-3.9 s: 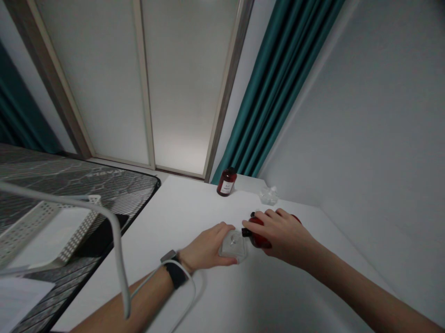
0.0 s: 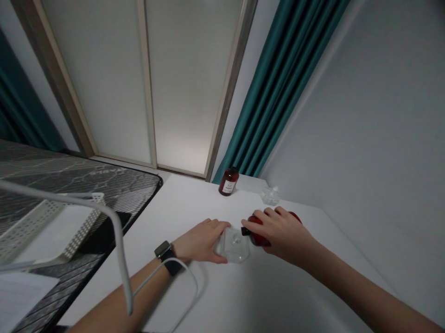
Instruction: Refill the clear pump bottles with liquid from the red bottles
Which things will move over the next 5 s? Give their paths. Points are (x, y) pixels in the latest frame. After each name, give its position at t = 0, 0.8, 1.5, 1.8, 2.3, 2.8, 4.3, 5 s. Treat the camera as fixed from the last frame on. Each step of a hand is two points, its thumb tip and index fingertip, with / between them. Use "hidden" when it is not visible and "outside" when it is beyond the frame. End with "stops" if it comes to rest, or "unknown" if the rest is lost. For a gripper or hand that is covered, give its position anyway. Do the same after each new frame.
red bottle with white label: (265, 231) (265, 231) (263, 232) (264, 232) (263, 232) (260, 234) (236, 207) (235, 206)
right hand: (263, 243)/(245, 224) (263, 241)/(246, 225) (261, 240)/(244, 225) (261, 241)/(243, 226) (259, 238)/(242, 226) (257, 244)/(241, 228) (234, 208)/(242, 188) (264, 215)/(259, 209)

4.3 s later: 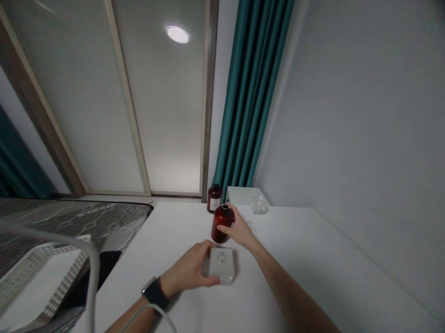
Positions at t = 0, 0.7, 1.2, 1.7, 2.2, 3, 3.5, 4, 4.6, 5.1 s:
small black bottle cap: hidden (245, 228) (245, 228) (251, 226) (243, 229) (225, 202) (224, 206) stops
left hand: (215, 283)/(217, 253) (213, 280)/(216, 254) (212, 279)/(217, 253) (213, 279)/(217, 253) (209, 250)/(212, 233) (217, 222)/(222, 203) (218, 222)/(220, 212) (221, 218)/(222, 211) stops
right hand: (219, 227)/(226, 204) (252, 227)/(247, 222) (248, 233)/(243, 227) (252, 229)/(247, 227) (244, 232)/(242, 227) (225, 204)/(227, 202) (226, 210)/(224, 207) (228, 209)/(226, 208) (227, 210)/(224, 207) (232, 204)/(227, 201)

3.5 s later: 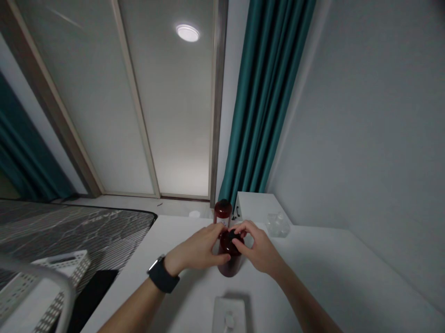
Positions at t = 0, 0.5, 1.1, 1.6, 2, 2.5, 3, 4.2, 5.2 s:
red bottle with white label: (230, 255) (232, 255) (232, 256) (232, 255) (232, 255) (235, 244) (238, 243) (229, 247) (187, 221)
small black bottle cap: (234, 235) (235, 236) (237, 237) (235, 238) (234, 239) (229, 236) (228, 237) (226, 228) (185, 203)
left hand: (226, 257)/(228, 242) (230, 252)/(231, 241) (231, 253)/(229, 242) (231, 255)/(230, 239) (230, 255)/(231, 240) (236, 239)/(226, 238) (235, 243)/(226, 241) (227, 233)/(230, 228) (189, 206)/(188, 206)
right hand: (236, 241)/(234, 236) (239, 240)/(237, 238) (238, 241)/(233, 237) (245, 234)/(238, 229) (237, 260)/(234, 221) (236, 249)/(234, 223) (239, 247)/(234, 226) (237, 248)/(230, 223) (223, 207)/(223, 198)

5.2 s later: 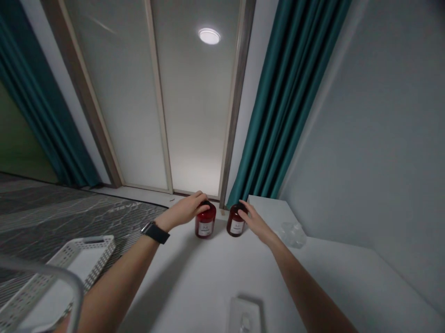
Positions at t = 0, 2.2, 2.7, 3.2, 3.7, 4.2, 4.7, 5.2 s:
red bottle with white label: (205, 220) (180, 213) stops
red bottle with white label: (236, 220) (195, 213) stops
small black bottle cap: (205, 203) (180, 198) stops
left hand: (209, 207)/(207, 207) (179, 228)/(175, 216) (179, 227)/(175, 216) (179, 227)/(175, 217) (179, 228)/(175, 216) (179, 228)/(176, 216) (179, 228)/(174, 214) (167, 224)/(164, 225)
right hand: (239, 211)/(239, 202) (195, 231)/(197, 208) (196, 231)/(200, 207) (199, 231)/(205, 205) (199, 230)/(204, 206) (198, 231)/(202, 208) (205, 234)/(213, 207) (218, 243)/(218, 222)

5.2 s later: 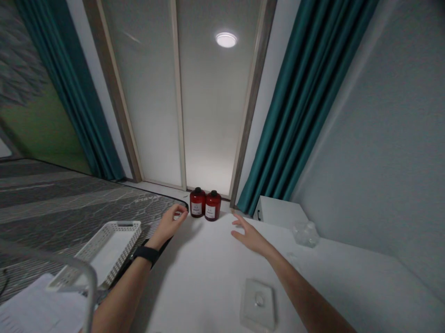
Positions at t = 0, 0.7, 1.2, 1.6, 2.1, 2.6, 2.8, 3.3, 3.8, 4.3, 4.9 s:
clear square pump bottle: (258, 304) (253, 296) (252, 292) (252, 291) (253, 291) (253, 292) (253, 291) (253, 293) (254, 293) (255, 293) (254, 289)
white pump head with tube: hidden (302, 271) (302, 271) (298, 270) (294, 268) (285, 266) (292, 274) (298, 276) (274, 289) (266, 292) (265, 285)
left hand: (190, 212)/(187, 213) (258, 312)/(261, 270) (257, 323)/(263, 284) (257, 321)/(264, 284) (259, 322)/(263, 284) (259, 323)/(264, 285) (260, 326)/(263, 285) (259, 324)/(264, 287) (260, 327)/(265, 281) (262, 327)/(264, 282) (260, 317)/(259, 280)
right hand: (233, 233)/(233, 215) (274, 270)/(267, 260) (270, 278)/(262, 270) (296, 272)/(291, 257) (291, 272)/(289, 257) (285, 270)/(284, 264) (297, 269)/(293, 265) (304, 279)/(305, 274) (277, 296)/(273, 284) (268, 297)/(265, 288) (272, 297)/(271, 270)

